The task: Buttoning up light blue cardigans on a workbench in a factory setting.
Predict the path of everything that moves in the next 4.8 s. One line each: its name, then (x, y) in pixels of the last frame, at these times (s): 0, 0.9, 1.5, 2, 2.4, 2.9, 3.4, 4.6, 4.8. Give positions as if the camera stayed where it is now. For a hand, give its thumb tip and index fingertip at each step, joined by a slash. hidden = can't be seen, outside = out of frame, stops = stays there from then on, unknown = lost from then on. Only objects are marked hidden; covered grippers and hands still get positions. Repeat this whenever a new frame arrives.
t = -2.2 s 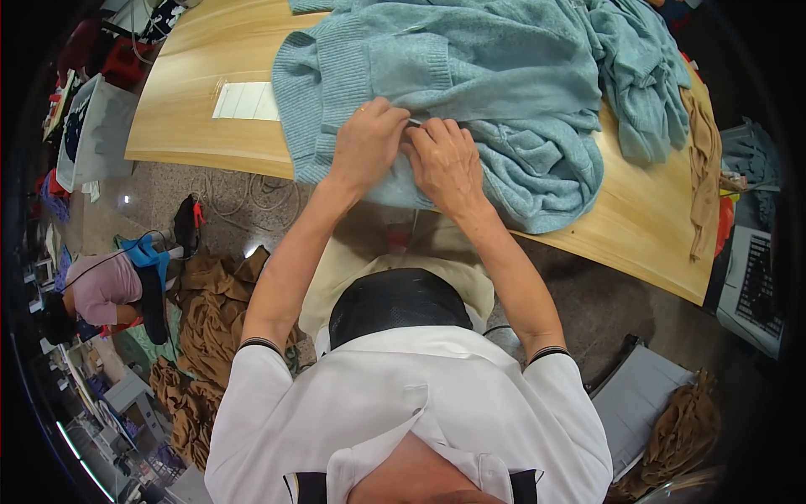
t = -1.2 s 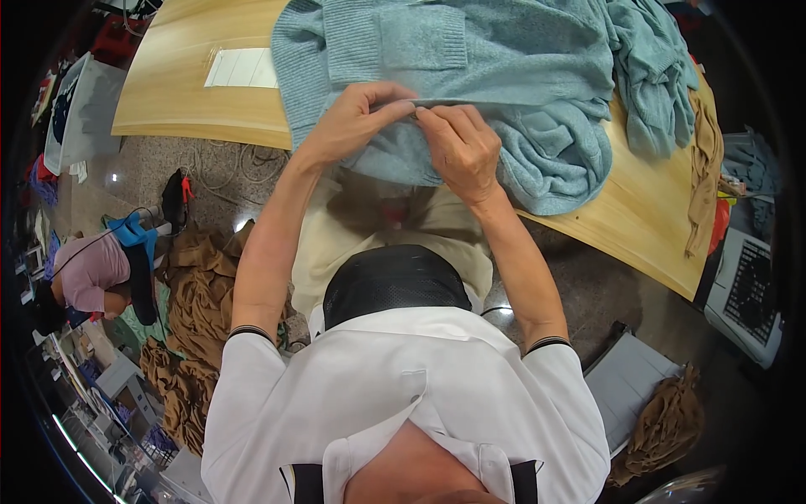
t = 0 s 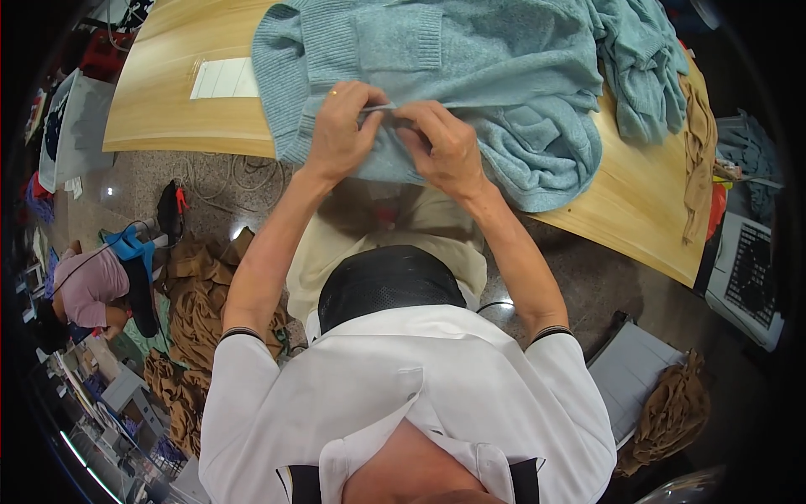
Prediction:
light blue knit cardigan: (428, 88) (450, 84) (446, 89) (447, 90) (446, 86) (442, 90) (451, 90) (472, 92) (475, 95)
left hand: (381, 115)/(381, 104) (445, 107)/(457, 97) (457, 109)/(459, 114) (452, 116)/(452, 111) (456, 140)/(461, 120) (447, 136)/(458, 127) (441, 124)/(452, 117) (510, 126)/(509, 128) (506, 120)/(511, 123)
right hand: (404, 135)/(403, 119) (468, 142)/(464, 125) (472, 135)/(472, 125) (468, 130)/(470, 128) (471, 139)/(491, 98) (471, 140)/(473, 123) (468, 145)/(476, 128) (523, 155)/(526, 138) (525, 150)/(526, 139)

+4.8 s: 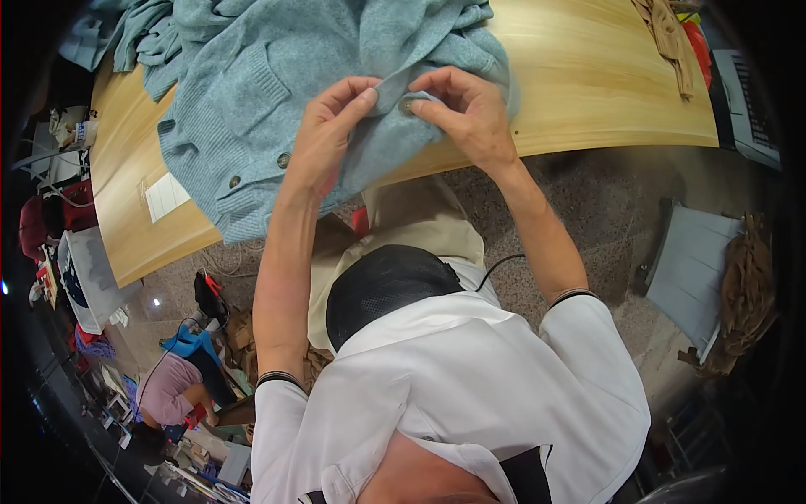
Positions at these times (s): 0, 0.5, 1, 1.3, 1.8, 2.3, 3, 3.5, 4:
light blue knit cardigan: (330, 91) (334, 94) (340, 94) (327, 103) (313, 108) (314, 104) (311, 98) (299, 116) (290, 132)
left hand: (373, 92)/(387, 88) (371, 89)/(377, 83) (395, 108)/(391, 96) (397, 122)/(397, 108) (386, 112)/(384, 106) (387, 121)/(383, 116) (385, 147)/(382, 123) (321, 157)/(319, 117) (296, 171)/(281, 138)
right hand: (415, 106)/(412, 93) (413, 103)/(410, 90) (410, 101)/(409, 77) (414, 112)/(405, 98) (408, 109)/(406, 102) (406, 119)/(408, 111) (413, 111)/(424, 88) (396, 107)/(399, 85) (449, 93)/(456, 68)

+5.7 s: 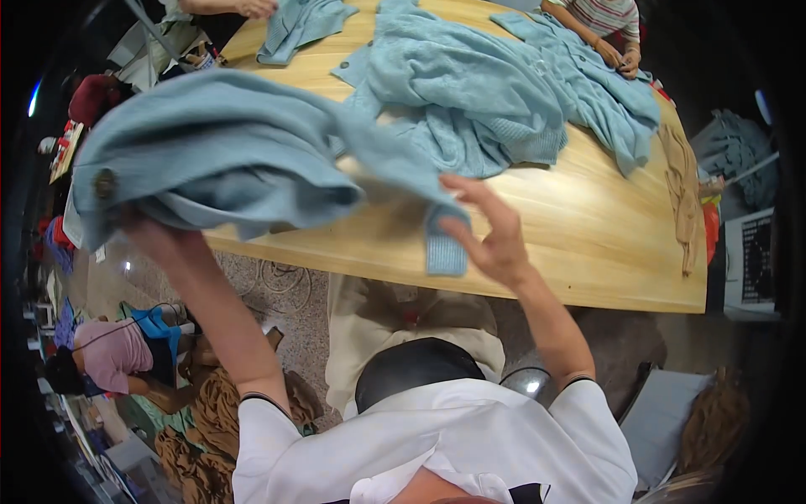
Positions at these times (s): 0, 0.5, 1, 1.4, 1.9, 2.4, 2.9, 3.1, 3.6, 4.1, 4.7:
light blue knit cardigan: (220, 151) (231, 140) stops
light blue knit cardigan: (460, 91) (455, 91) (477, 136) (503, 122) (536, 170) (557, 116) (514, 175) (492, 177) (464, 125) (528, 52) (546, 233)
left hand: (117, 190)/(132, 156) (275, 161)/(248, 139) (380, 172)/(366, 117) (501, 137)/(509, 120) (506, 196)/(487, 149) (373, 88)/(348, 76) (430, 235)/(416, 205) (416, 217)/(396, 172) (354, 153)/(318, 119) (219, 74)/(233, 49) (358, 171)/(366, 175)
right hand: (436, 230)/(438, 181) (496, 98)/(510, 80) (489, 249)/(492, 241) (527, 188)/(528, 179) (565, 225)/(574, 209) (709, 215)/(704, 207) (592, 223)/(592, 225) (525, 137)/(527, 110) outside unknown

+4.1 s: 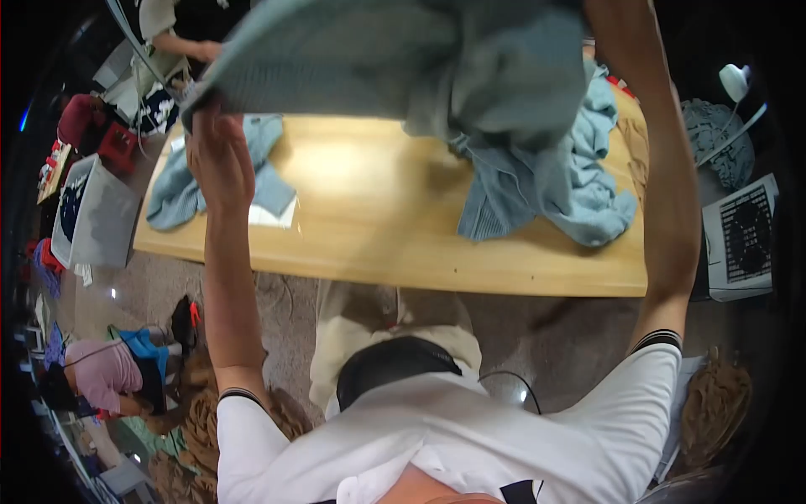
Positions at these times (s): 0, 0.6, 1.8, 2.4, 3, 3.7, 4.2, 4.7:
light blue knit cardigan: (453, 63) (477, 216) (491, 206) (431, 211) (450, 202) (531, 140) (482, 131) (400, 141)
left hand: (202, 102)/(213, 81) (321, 184)/(328, 187) (455, 138)/(453, 132) (307, 223)/(291, 207) (395, 185)/(400, 149) outside (232, 35)/(239, 38) outside
right hand: outside (540, 329)/(550, 318) (551, 209)/(556, 227) (512, 250)/(517, 254) (498, 198)/(510, 203) (704, 88)/(712, 79) unknown

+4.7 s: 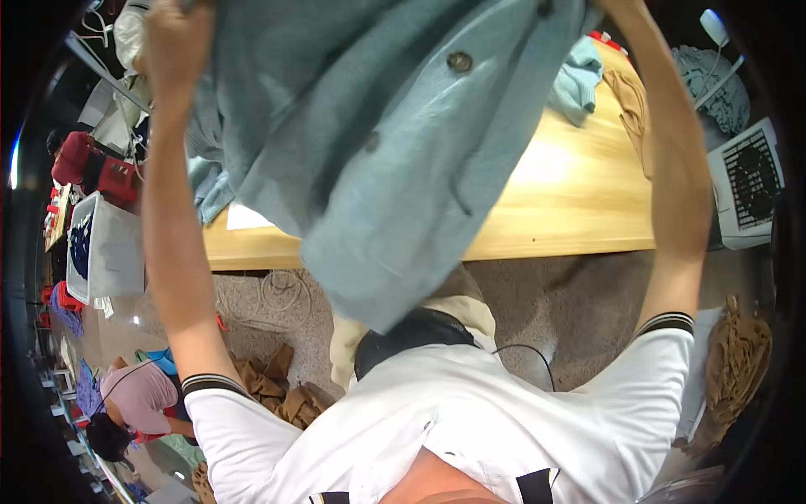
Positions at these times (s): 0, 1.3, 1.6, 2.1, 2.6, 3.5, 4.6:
light blue knit cardigan: (384, 126) (390, 180) (378, 190) (385, 194) (391, 190) (394, 190) (405, 180)
left hand: outside (342, 227)/(326, 223) (341, 213)/(326, 211) (340, 201)/(331, 192) (339, 189)/(329, 181) (316, 181)/(314, 177) (337, 188)/(335, 182)
right hand: outside (493, 168)/(492, 166) (442, 140)/(436, 120) (479, 117)/(478, 97) (472, 131)/(471, 112) (352, 206)/(343, 201) (344, 187)/(339, 184)

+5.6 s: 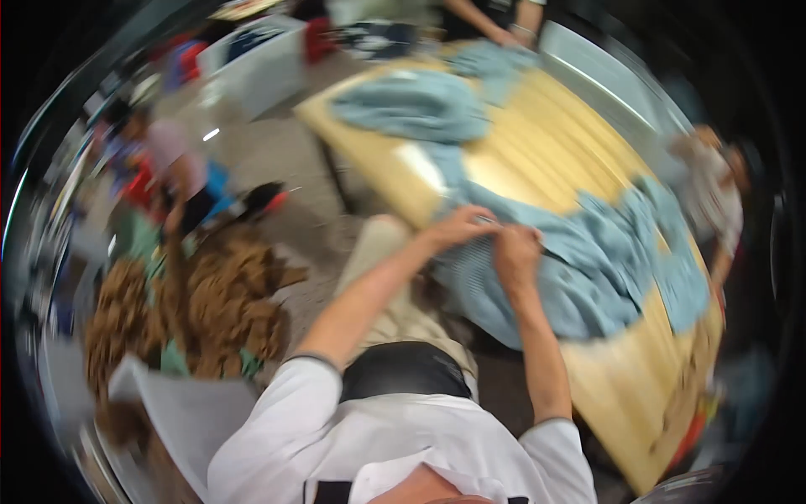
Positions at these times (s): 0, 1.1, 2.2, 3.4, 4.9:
left hand: (497, 231)/(496, 225) (470, 236)/(469, 230) (482, 257)/(481, 247) (520, 253)/(515, 261) (506, 272)/(507, 265)
right hand: (504, 238)/(502, 235) (476, 248)/(486, 236) (510, 281)/(520, 267) (518, 274)/(521, 268) (515, 275)/(519, 274)

